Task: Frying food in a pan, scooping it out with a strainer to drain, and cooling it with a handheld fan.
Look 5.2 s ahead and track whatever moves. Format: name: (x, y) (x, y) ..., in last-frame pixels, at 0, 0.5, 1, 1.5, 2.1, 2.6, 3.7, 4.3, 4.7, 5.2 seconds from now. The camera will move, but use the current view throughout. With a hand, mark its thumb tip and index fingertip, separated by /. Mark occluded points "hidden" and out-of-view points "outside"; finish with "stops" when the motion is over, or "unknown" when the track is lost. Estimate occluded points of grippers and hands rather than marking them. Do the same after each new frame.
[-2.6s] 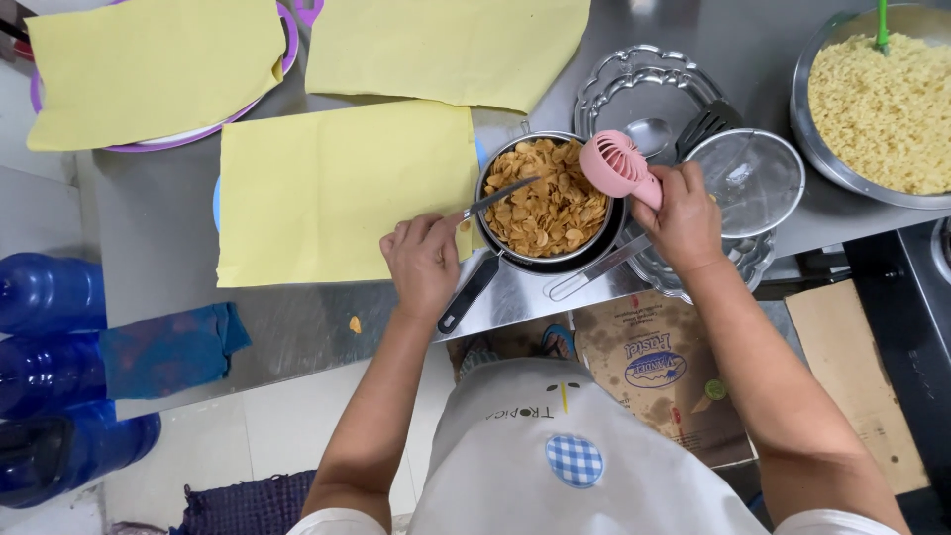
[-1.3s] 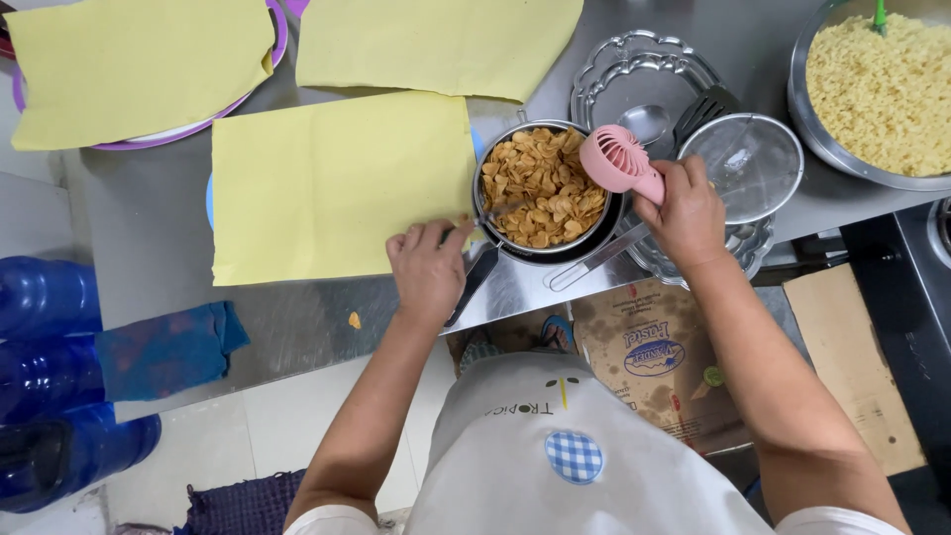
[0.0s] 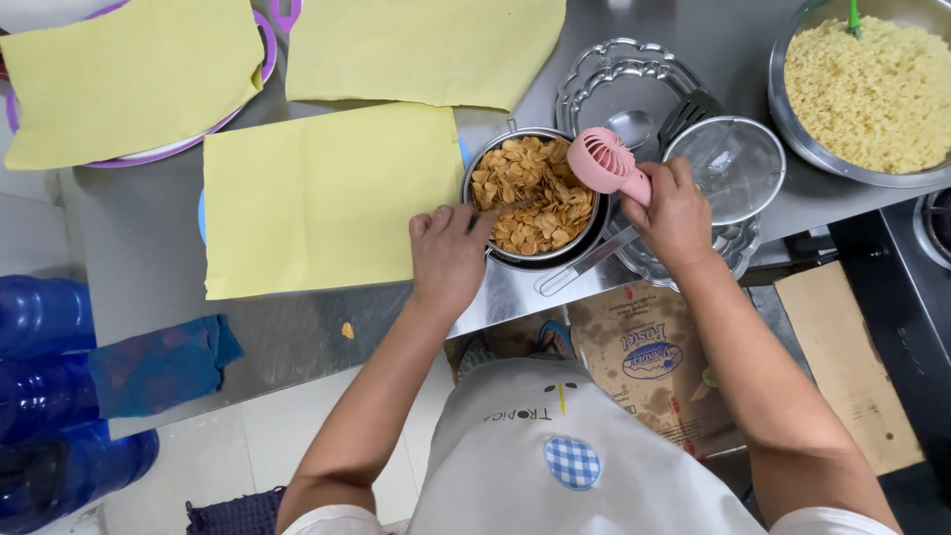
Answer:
pink handheld fan: (606, 163) (600, 161) (606, 155) (602, 161) (613, 168) (615, 171) (587, 113) (584, 120) (595, 107) (618, 85)
green-handled knife: (487, 213) (441, 216) (312, 342) (288, 341) stops
mesh strainer with black handle: (532, 196) (532, 196) (532, 196) (532, 196) (532, 196) (532, 196) (538, 156) (547, 171) (536, 153) (544, 157)
batch of fried golden chips: (532, 196) (532, 196) (532, 196) (532, 196) (532, 196) (532, 196) (534, 169) (543, 183) (529, 163) (542, 162)
left hand: (476, 227)/(493, 219) (409, 241)/(417, 228) (301, 366)/(298, 356) (354, 339)/(355, 324) (476, 227)/(481, 216) (480, 284)/(474, 291) (483, 274)/(464, 286) (490, 284)/(478, 298) (485, 276)/(470, 292) (485, 291)/(471, 304)
right hand: (623, 195)/(640, 171) (615, 194)/(632, 167) (619, 190)/(633, 167) (615, 194)/(629, 171) (622, 202)/(638, 185) (627, 201)/(649, 183) (607, 144)/(645, 93) (607, 151)/(640, 98) (620, 138)/(655, 83) (649, 135)/(686, 58)

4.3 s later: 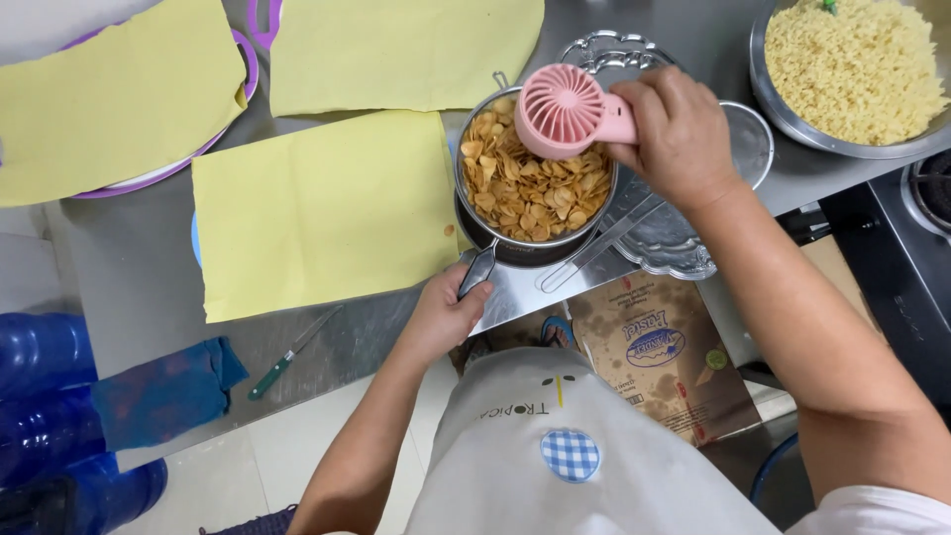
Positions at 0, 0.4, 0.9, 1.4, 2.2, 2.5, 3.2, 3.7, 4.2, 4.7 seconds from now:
pink handheld fan: (569, 113) (580, 99) (601, 75) (606, 61) (568, 94) (567, 96) (566, 96) (562, 97) (492, 109) (481, 109)
mesh strainer with black handle: (536, 166) (524, 149) (532, 152) (529, 155) (535, 160) (535, 158) (540, 155) (532, 163) (342, 187) (238, 215)
batch of fried golden chips: (533, 178) (519, 161) (531, 161) (527, 163) (533, 170) (533, 168) (539, 165) (524, 175) (308, 200) (206, 226)
left hand: (489, 283)/(477, 297) (483, 275)/(469, 292) (484, 289)/(472, 304) (486, 286)/(474, 300) (490, 287)/(478, 304) (492, 284)/(478, 302) (495, 282)/(481, 298) (496, 281)/(492, 292) (381, 294)/(384, 306) (304, 304)/(302, 303)
right hand: (594, 142)/(623, 87) (607, 128)/(636, 71) (635, 122)/(666, 44) (636, 96)/(675, 18) (600, 117)/(630, 61) (596, 116)/(626, 63) (594, 120)/(629, 64) (590, 122)/(618, 74) (525, 140)/(533, 101) (514, 139)/(521, 108)

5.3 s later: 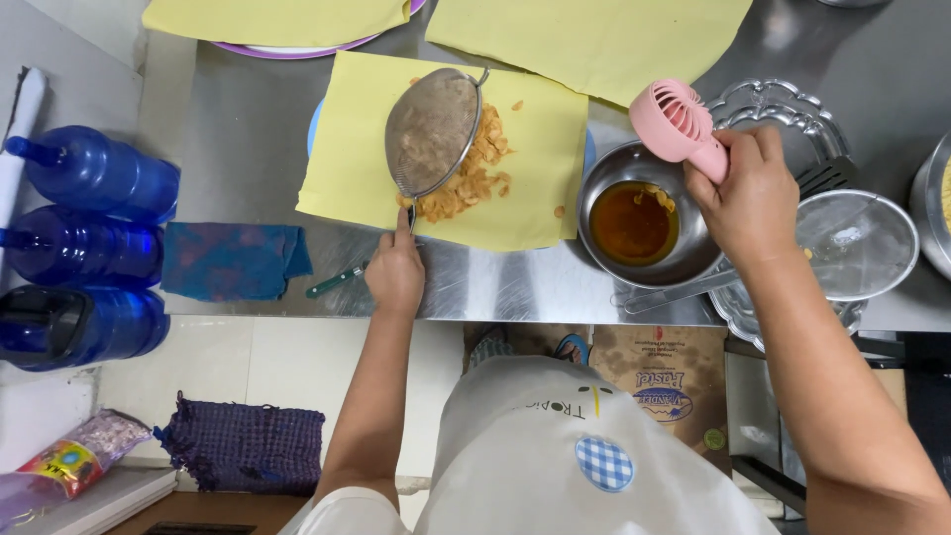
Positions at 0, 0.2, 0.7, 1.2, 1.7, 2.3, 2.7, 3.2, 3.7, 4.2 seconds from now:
pink handheld fan: (676, 126) (675, 126) (658, 118) (567, 96) (498, 100) (545, 110) (550, 117) (579, 119) (512, 145) (478, 156)
mesh strainer with black handle: (434, 132) (429, 130) (470, 127) (424, 121) (426, 122) (452, 131) (446, 134) (437, 155) (377, 129) (539, 58)
batch of fried golden chips: (465, 166) (433, 152) stops
left hand: (409, 235)/(401, 210) (401, 237)/(395, 209) (430, 240)/(425, 209) (400, 239)/(397, 207) (410, 242)/(412, 214) (426, 249)/(428, 218) (428, 257)/(427, 225) (386, 255)/(390, 228) (326, 236)/(331, 206) (450, 216)/(459, 179)
right hand: (693, 168)/(718, 141) (693, 166)/(716, 141) (675, 160)/(697, 132) (584, 134)/(607, 112) (525, 132)/(541, 108) (563, 147)/(585, 123) (569, 152)/(591, 129) (592, 158)/(617, 138) (525, 186)/(545, 166) (490, 190)/(510, 174)

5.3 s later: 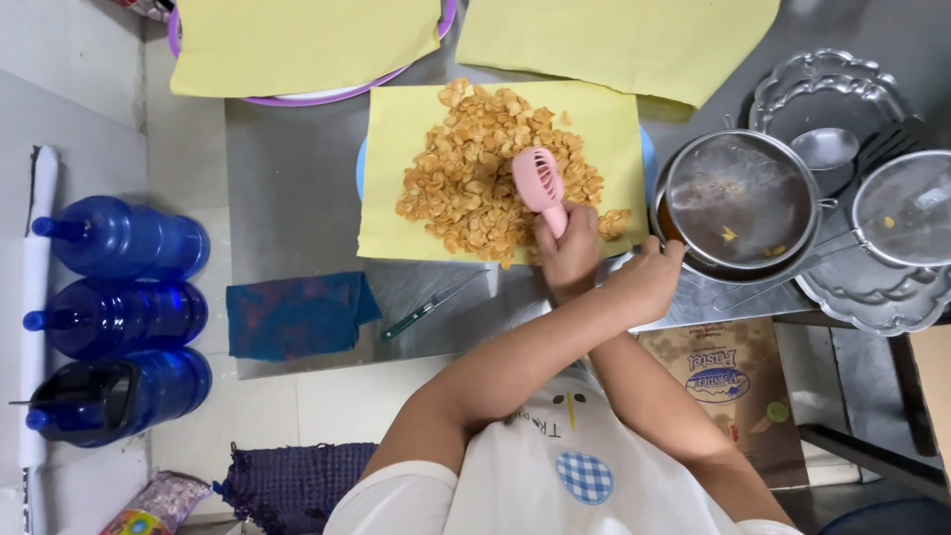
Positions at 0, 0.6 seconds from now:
pink handheld fan: (539, 184) (584, 144)
left hand: (660, 287)/(669, 260) (419, 327)/(412, 300)
right hand: (540, 219)/(561, 207) (603, 178)/(618, 162)

